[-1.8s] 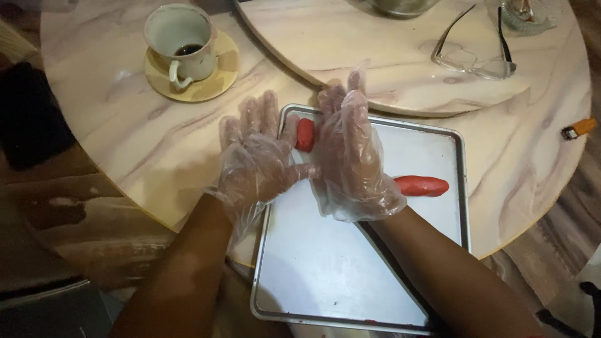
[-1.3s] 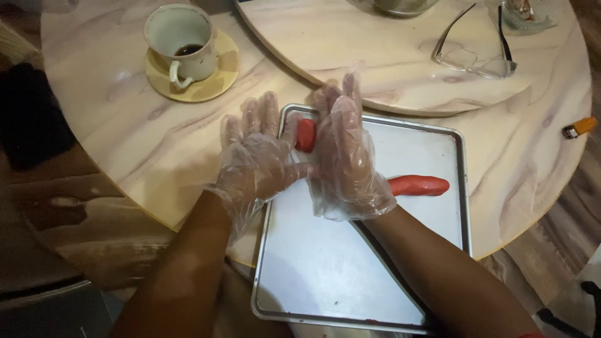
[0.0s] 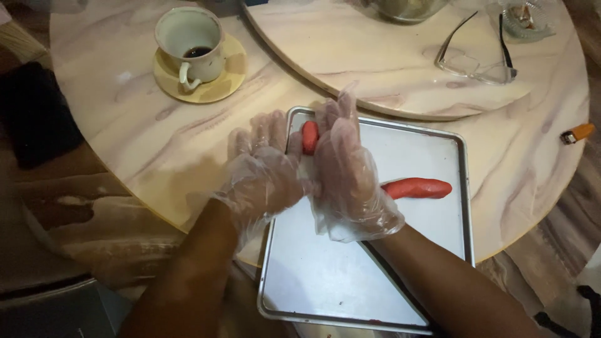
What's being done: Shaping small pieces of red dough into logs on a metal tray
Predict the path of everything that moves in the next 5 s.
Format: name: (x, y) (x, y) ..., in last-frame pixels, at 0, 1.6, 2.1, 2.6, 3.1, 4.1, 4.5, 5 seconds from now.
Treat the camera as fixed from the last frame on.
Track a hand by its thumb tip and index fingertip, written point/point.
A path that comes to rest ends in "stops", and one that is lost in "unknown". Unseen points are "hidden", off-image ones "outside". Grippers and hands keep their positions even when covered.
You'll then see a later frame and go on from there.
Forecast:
long red dough roll: (415, 189) (399, 191) (399, 189) (406, 189) (405, 193) (433, 191) (438, 169) (444, 173)
small red dough piece: hidden hidden hidden hidden hidden (408, 192) (404, 193) (399, 170)
left hand: (314, 175)/(297, 129) (329, 137)/(361, 176) (324, 139)/(352, 178) (324, 138)/(359, 179) (405, 214)/(403, 174) (417, 192)/(404, 187) (406, 196)/(397, 193) (409, 177)/(407, 155)
right hand: (339, 123)/(336, 77) (398, 187)/(394, 178) (406, 191)/(408, 189) (421, 181)/(417, 185) (422, 194)/(422, 193) (434, 194)/(427, 196) (429, 173)/(438, 193) (452, 157)/(446, 187)

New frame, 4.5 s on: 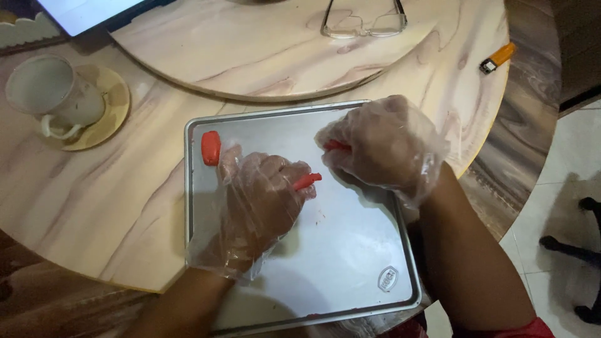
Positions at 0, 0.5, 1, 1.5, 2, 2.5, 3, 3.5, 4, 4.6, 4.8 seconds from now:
long red dough roll: (337, 146) (344, 149) (351, 152) (360, 157) stops
small red dough piece: (306, 181) (283, 163) (278, 159) (253, 145) (244, 143) (255, 148) (258, 154) (277, 163) (294, 170) (282, 174) (288, 174)
left hand: (311, 182)/(297, 183) (298, 166)/(283, 146) (287, 158)/(279, 147) (279, 150)/(245, 122) (260, 141)/(236, 123) (274, 148)/(248, 132) (276, 153)/(254, 134) (287, 160)/(283, 140) (299, 187)/(308, 158) (285, 172)/(303, 155) (289, 186)/(292, 166)
right hand: (326, 153)/(335, 172) (321, 136)/(318, 170) (295, 184)/(311, 187) (286, 213)/(283, 206) (318, 176)/(292, 194) (325, 201)/(325, 205) (164, 105)/(158, 97) (292, 171)/(285, 162) (304, 156)/(312, 135) (265, 200)/(258, 133) (276, 187)/(261, 155)

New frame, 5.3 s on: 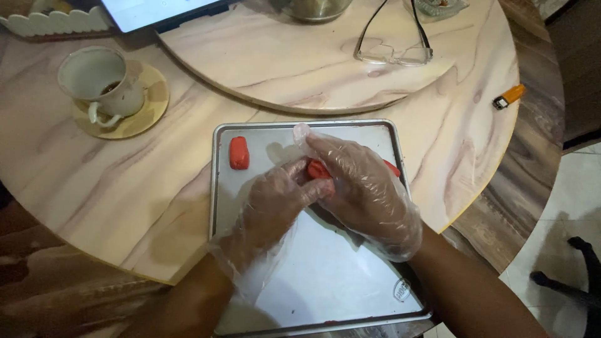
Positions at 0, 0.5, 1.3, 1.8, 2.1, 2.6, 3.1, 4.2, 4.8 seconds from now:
left hand: (331, 182)/(326, 167) (326, 186)/(322, 149) (325, 175)/(314, 156) (321, 175)/(312, 150) (319, 176)/(307, 147) (313, 186)/(316, 158) (312, 176)/(309, 155) (316, 176)/(303, 142) (318, 178)/(307, 146)
right hand: (304, 182)/(306, 141) (324, 173)/(313, 157) (323, 177)/(328, 175) (319, 187)/(315, 148) (327, 174)/(321, 148) (320, 174)/(315, 152) (320, 189)/(316, 161) (320, 181)/(309, 143) (325, 176)/(314, 148)

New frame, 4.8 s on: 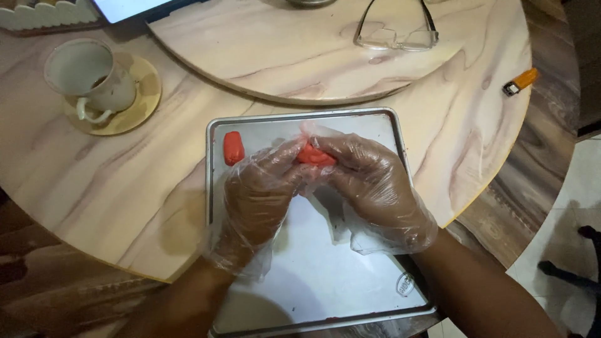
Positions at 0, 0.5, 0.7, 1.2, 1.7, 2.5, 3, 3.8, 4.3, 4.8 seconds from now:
small red dough piece: (316, 157) (322, 149) (322, 153) (309, 158) (327, 168) (293, 155) (298, 158) (317, 155) (312, 162) (315, 164)
left hand: (316, 173)/(304, 140) (311, 165)/(306, 141) (317, 172)/(311, 145) (310, 164)/(306, 134) (326, 187)/(320, 150) (280, 154)/(296, 142) (309, 164)/(294, 136) (323, 169)/(310, 136) (309, 159)/(301, 140) (311, 165)/(303, 152)
right hand: (321, 172)/(310, 142) (328, 163)/(322, 130) (327, 165)/(319, 138) (308, 184)/(314, 135) (319, 177)/(324, 140) (315, 183)/(312, 126) (328, 173)/(311, 133) (334, 137)/(309, 172) (316, 155)/(307, 168) (319, 154)/(304, 167)

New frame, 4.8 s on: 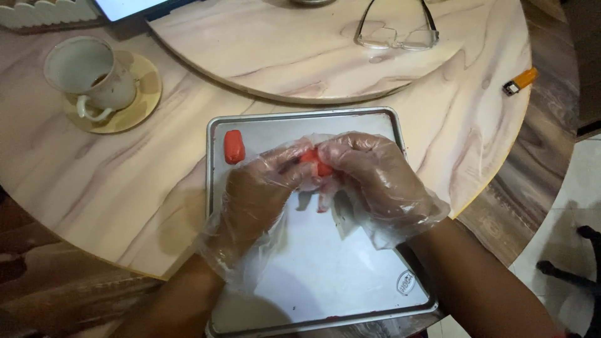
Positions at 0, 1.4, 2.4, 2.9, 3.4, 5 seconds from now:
small red dough piece: (316, 162) (298, 213) (304, 199) (309, 198) (304, 211) (301, 208)
left hand: (312, 164)/(303, 150) (306, 222)/(305, 200) (301, 203)/(272, 204) (315, 229)/(282, 202) (322, 221)/(266, 200) (293, 210)/(289, 224)
right hand: (320, 152)/(305, 165) (298, 200)/(301, 215) (295, 197)/(296, 200) (386, 187)/(357, 177) (333, 202)/(331, 206) (317, 158)/(305, 173)

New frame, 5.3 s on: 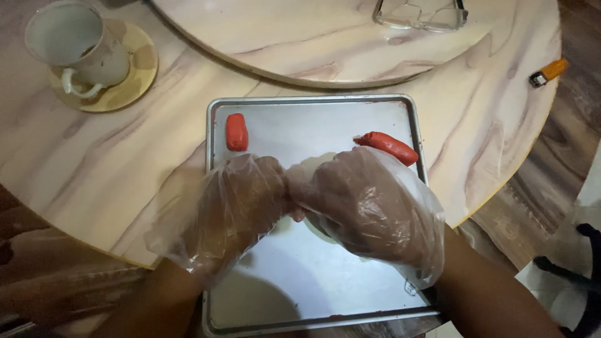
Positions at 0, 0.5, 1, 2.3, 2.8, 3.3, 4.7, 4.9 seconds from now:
small red dough piece: (308, 199) (313, 196) (312, 199) (320, 196) (321, 196) (307, 203) (308, 196) (308, 186)
left hand: (300, 206)/(294, 212) (320, 226)/(304, 203) (306, 198)/(308, 209) (346, 224)/(277, 222) (342, 222)/(275, 216) (228, 134)/(229, 159) (236, 117)/(222, 94) (217, 100)/(202, 84)
right hand: (386, 146)/(397, 166) (319, 190)/(335, 189) (307, 195)/(316, 193) (354, 174)/(357, 187) (357, 162)/(353, 169) (307, 190)/(288, 179) (309, 169)/(332, 184) (300, 193)/(298, 195)

